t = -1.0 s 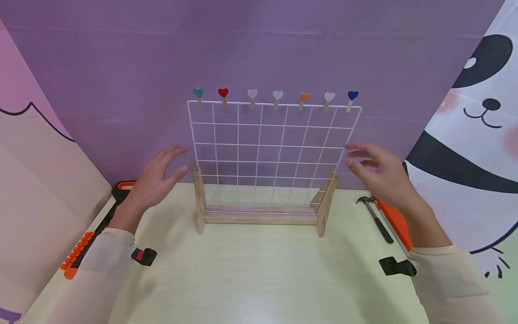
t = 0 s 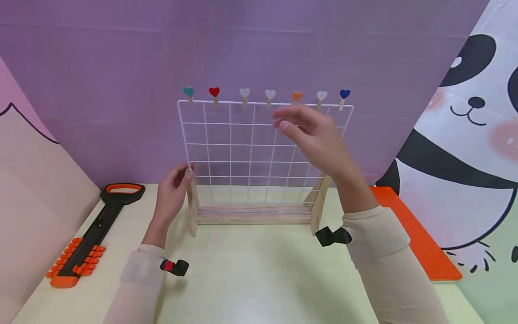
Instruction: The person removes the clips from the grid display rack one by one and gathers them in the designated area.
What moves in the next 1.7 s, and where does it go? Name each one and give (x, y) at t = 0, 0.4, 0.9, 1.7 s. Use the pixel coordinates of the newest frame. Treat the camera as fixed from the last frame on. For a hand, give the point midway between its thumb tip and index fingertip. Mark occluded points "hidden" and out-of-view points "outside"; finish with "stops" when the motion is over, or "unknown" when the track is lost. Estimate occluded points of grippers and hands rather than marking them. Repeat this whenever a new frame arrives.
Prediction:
right hand: (287, 123) (258, 105) (226, 79) (200, 89)

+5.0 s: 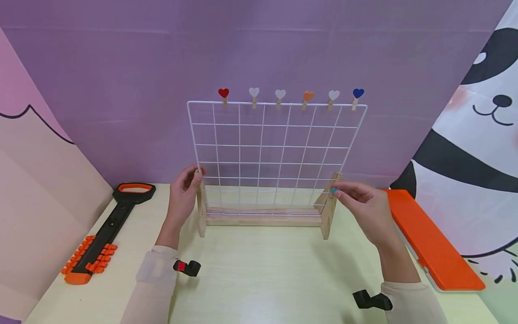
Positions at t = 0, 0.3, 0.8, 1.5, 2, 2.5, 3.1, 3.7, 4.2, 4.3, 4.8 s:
teal heart clip: (333, 193) (337, 204) (342, 217) (336, 230) stops
right hand: (341, 189) (346, 199) (349, 211) (343, 224) (340, 226) (339, 225) (342, 222) (352, 196) (337, 171) (333, 166) (306, 137)

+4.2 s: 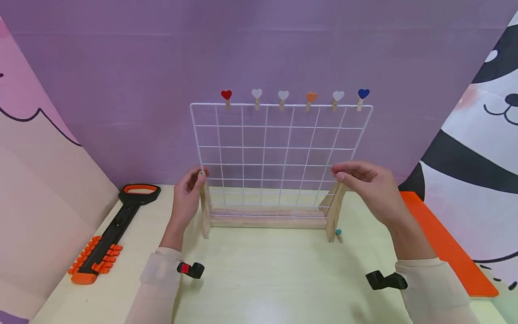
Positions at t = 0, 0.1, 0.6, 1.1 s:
right hand: (342, 173) (337, 167) (310, 138) (292, 101)

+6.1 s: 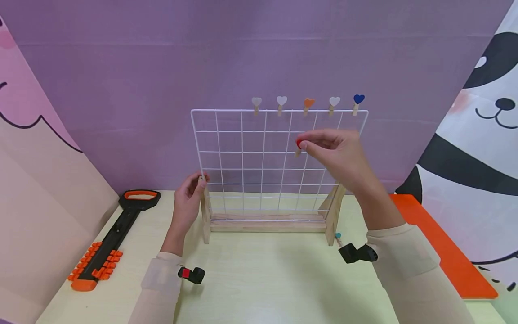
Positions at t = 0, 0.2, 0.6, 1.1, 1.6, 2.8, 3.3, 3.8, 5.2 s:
red heart clip: (299, 145) (307, 155) (323, 182) (337, 211) (343, 233) (344, 255) stops
right hand: (308, 144) (315, 154) (332, 178) (345, 207) (350, 226) (347, 250) (348, 249) (352, 246) (332, 155)

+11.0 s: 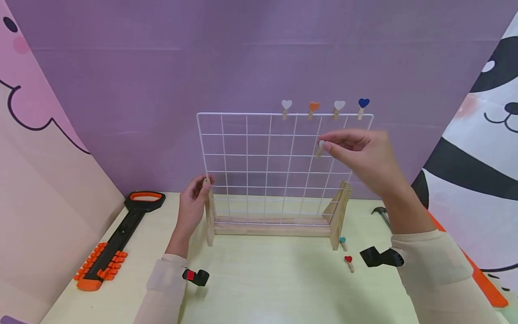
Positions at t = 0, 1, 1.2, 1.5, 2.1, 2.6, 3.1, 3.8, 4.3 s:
white heart clip: (321, 148) (336, 203) (339, 211) (345, 222) (354, 234) (356, 243) stops
right hand: (330, 145) (344, 199) (346, 206) (351, 216) (359, 227) (358, 236) (356, 237) (356, 235) (369, 217)

